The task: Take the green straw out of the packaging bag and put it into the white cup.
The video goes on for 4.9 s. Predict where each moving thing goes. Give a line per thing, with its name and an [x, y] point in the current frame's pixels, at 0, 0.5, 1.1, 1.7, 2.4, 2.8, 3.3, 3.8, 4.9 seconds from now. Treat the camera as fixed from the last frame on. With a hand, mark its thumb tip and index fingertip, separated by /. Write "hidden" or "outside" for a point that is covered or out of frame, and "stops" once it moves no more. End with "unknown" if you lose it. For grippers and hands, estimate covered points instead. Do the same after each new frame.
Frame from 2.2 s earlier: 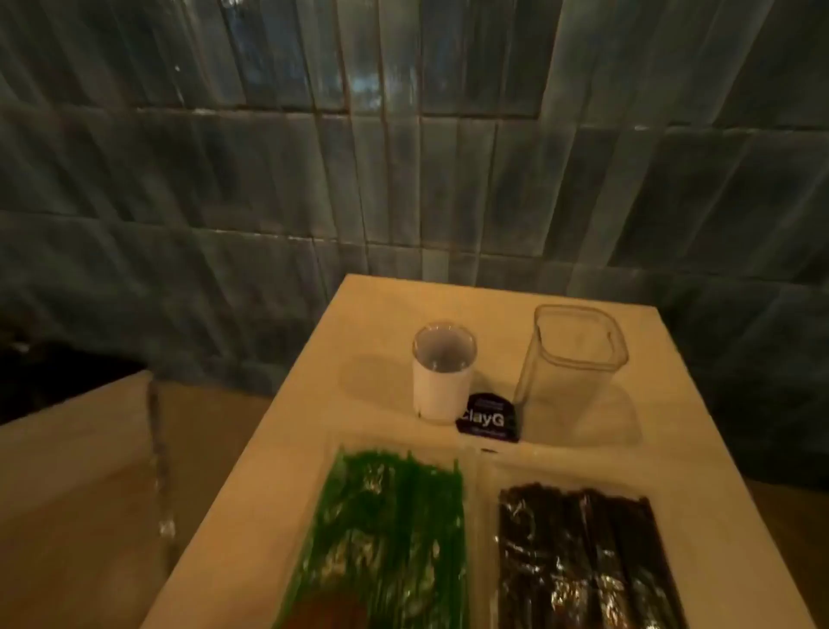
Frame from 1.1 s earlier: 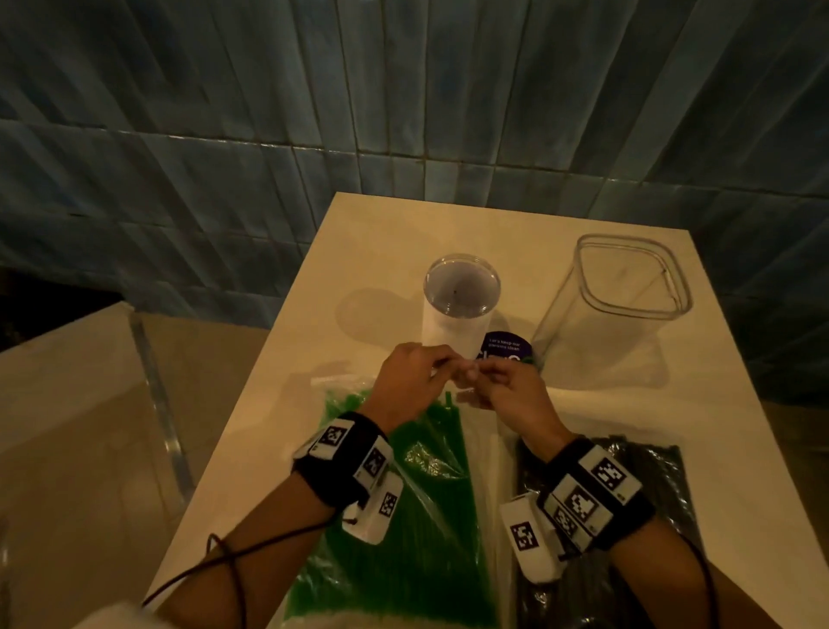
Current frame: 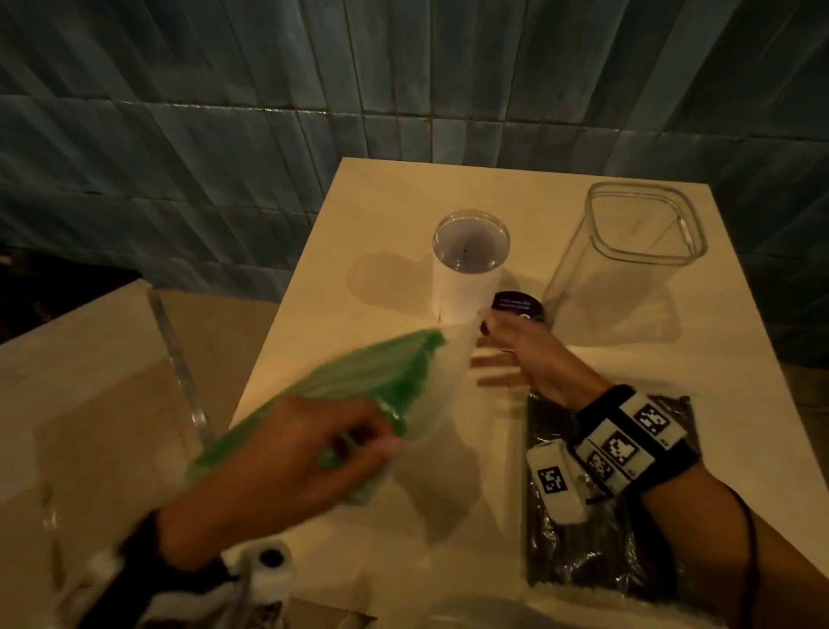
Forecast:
clear plastic bag of green straws: [343, 409] [368, 435] [369, 431] [379, 421] stops
first bunch of green straws: hidden hidden hidden hidden [447, 380] [456, 395] [569, 365] [481, 342] [468, 213]
left hand: [404, 448]/[402, 458] [482, 431]/[450, 411] [441, 405]/[450, 417] [418, 377]/[426, 381] [410, 376]/[412, 376] [409, 379]/[411, 379] [498, 406]/[443, 318] [482, 341]/[473, 364] [492, 266]/[452, 212]
right hand: [482, 322]/[469, 321] [453, 403]/[456, 399] [437, 397]/[454, 402] [437, 389]/[427, 369] [429, 409]/[435, 402] [488, 408]/[493, 396] [612, 364]/[608, 353] [434, 347]/[437, 323] [462, 196]/[454, 193]

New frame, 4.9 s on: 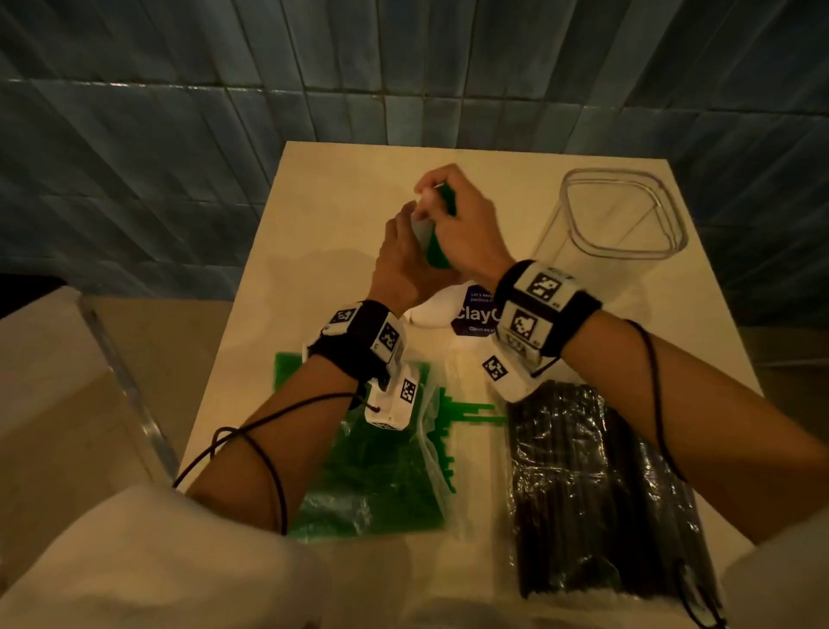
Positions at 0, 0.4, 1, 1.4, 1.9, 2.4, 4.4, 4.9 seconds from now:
clear plastic bag of green straws: [360, 451] [360, 451] [356, 451] [356, 459] [357, 456] [357, 470] [368, 457] [368, 457]
first bunch of green straws: [440, 227] [440, 251] [440, 251] [440, 251] [440, 251] [440, 251] hidden hidden
second bunch of green straws: hidden hidden hidden hidden [465, 419] [588, 370] [412, 208] [424, 223]
left hand: [463, 265]/[415, 206] [456, 274]/[379, 213] [416, 427]/[407, 421] [408, 430]/[404, 432] [414, 429]/[376, 381] [473, 450]/[391, 352] [459, 256]/[418, 215] unknown
right hand: [426, 191]/[417, 188] [394, 233]/[434, 146] [422, 434]/[415, 402] [421, 442]/[423, 422] [463, 421]/[473, 414] [602, 385]/[593, 366] [361, 218]/[395, 137] [400, 198]/[398, 174]

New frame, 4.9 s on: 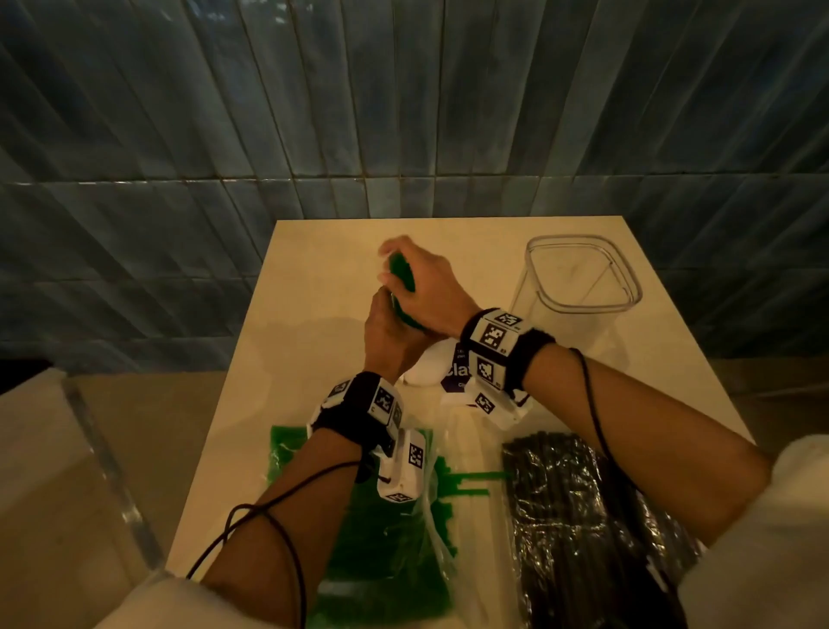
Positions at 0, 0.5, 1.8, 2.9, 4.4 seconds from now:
clear plastic bag of green straws: [369, 532] [369, 532] [345, 539] [357, 532] [357, 532]
third bunch of green straws: hidden hidden [428, 478] [450, 438] [523, 209]
right hand: [382, 272]/[380, 251] [451, 296]/[463, 260] [419, 496]/[427, 489] [474, 447]/[458, 425] [473, 174]/[477, 206]

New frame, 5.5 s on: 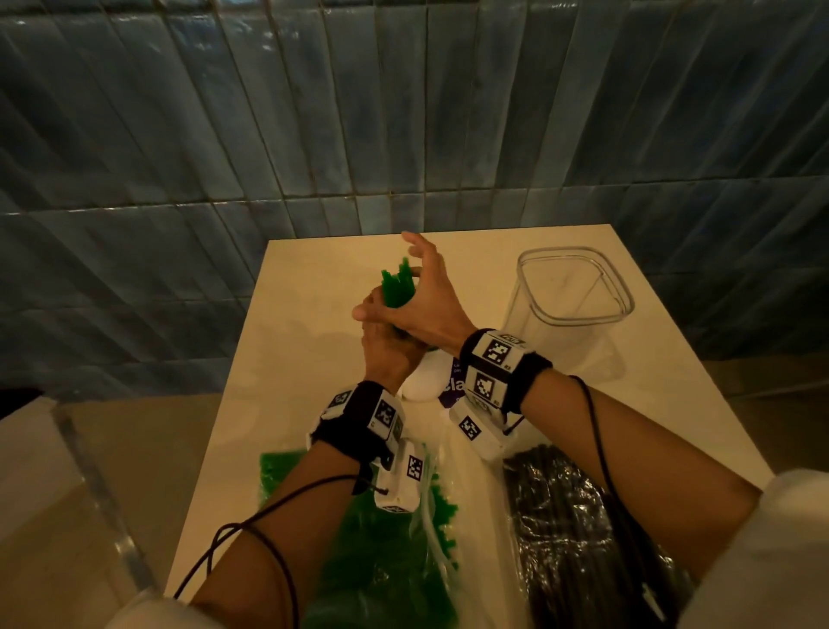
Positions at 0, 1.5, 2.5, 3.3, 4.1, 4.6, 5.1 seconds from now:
clear plastic bag of green straws: [363, 551] [356, 567] [355, 565] [365, 566] stops
fourth bunch of green straws: hidden hidden [512, 496] [466, 438] [448, 286] [422, 298] [410, 294]
left hand: [438, 328]/[398, 296] [399, 497]/[396, 490] [428, 503]/[381, 476] [466, 452]/[465, 494] [462, 346]/[387, 299] [448, 341]/[395, 309] [446, 346]/[403, 311]
right hand: [353, 305]/[402, 236] [403, 527]/[393, 507] [587, 486]/[588, 483] [460, 482]/[470, 335] [449, 177]/[426, 247] [392, 285]/[451, 239] [370, 312]/[420, 231]

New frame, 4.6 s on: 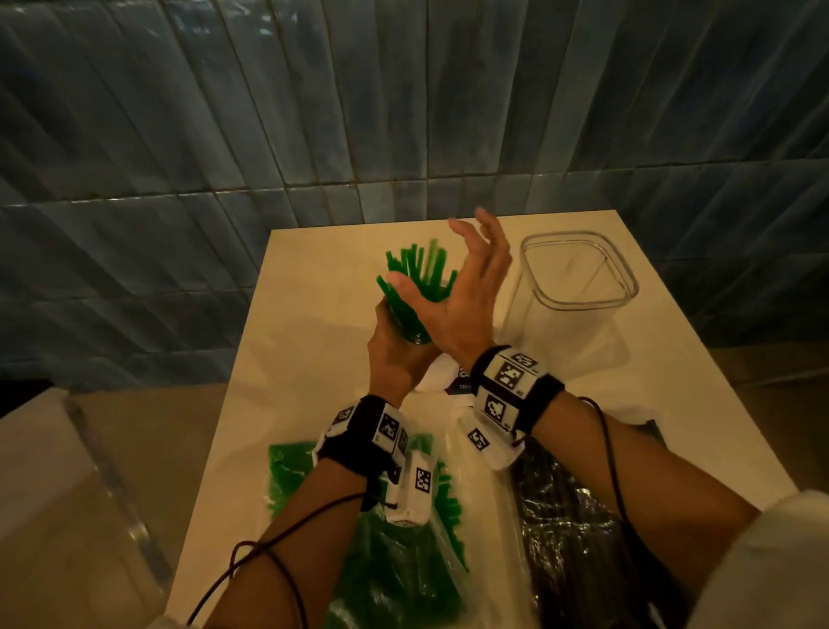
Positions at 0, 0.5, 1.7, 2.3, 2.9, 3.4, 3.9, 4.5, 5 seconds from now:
fifth bunch of green straws: hidden hidden hidden hidden [588, 421] [480, 450] [506, 424] [551, 203] [440, 288]
left hand: [451, 327]/[398, 297] [449, 333]/[406, 298] [416, 498]/[404, 483] [409, 494]/[408, 489] [484, 507]/[401, 420] [470, 464]/[467, 480] [520, 481]/[494, 440] [417, 340]/[363, 311] [462, 327]/[414, 285]
right hand: [395, 270]/[453, 223] [372, 298]/[422, 217] [428, 506]/[408, 489] [429, 516]/[426, 483] [646, 427]/[631, 407] [474, 483]/[453, 421] [446, 404]/[470, 431] [502, 167]/[501, 201] [400, 271]/[433, 228]

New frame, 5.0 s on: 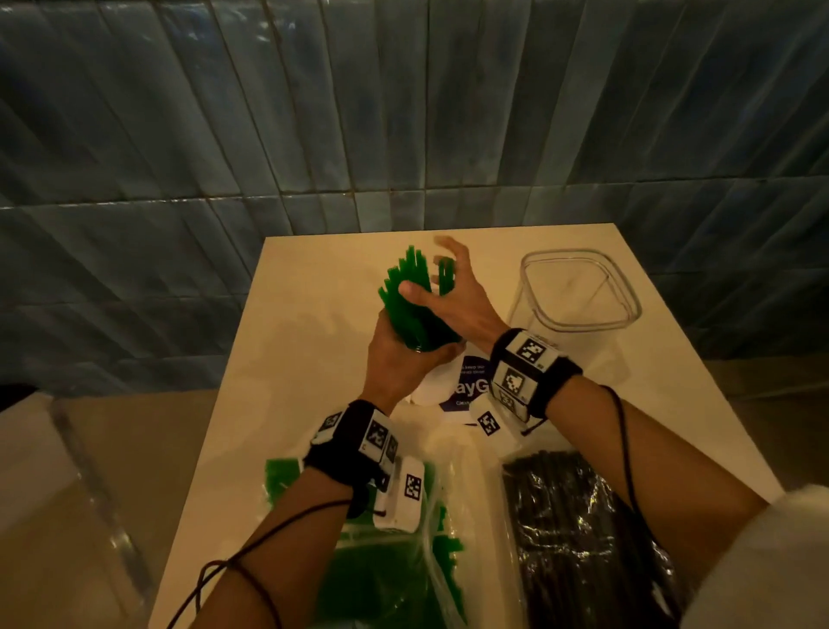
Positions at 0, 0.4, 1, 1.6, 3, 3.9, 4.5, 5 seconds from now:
clear plastic bag of green straws: [369, 551] [369, 551] [369, 551] [351, 581] stops
fifth bunch of green straws: [438, 305] [413, 301] hidden hidden hidden hidden hidden hidden
sixth bunch of green straws: hidden hidden hidden hidden [564, 480] [449, 431] [582, 184] [443, 302]
left hand: [459, 345]/[410, 300] [458, 350]/[412, 304] [457, 358]/[372, 311] [415, 553]/[407, 520] [438, 537]/[385, 489] [465, 447]/[455, 499] [460, 373]/[379, 308] [462, 351]/[396, 296]
right hand: [396, 287]/[431, 242] [383, 291]/[393, 249] [387, 315]/[436, 231] [430, 558]/[399, 524] [619, 484]/[588, 458] [442, 439]/[496, 314] [598, 34]/[562, 148] [434, 238]/[421, 273]

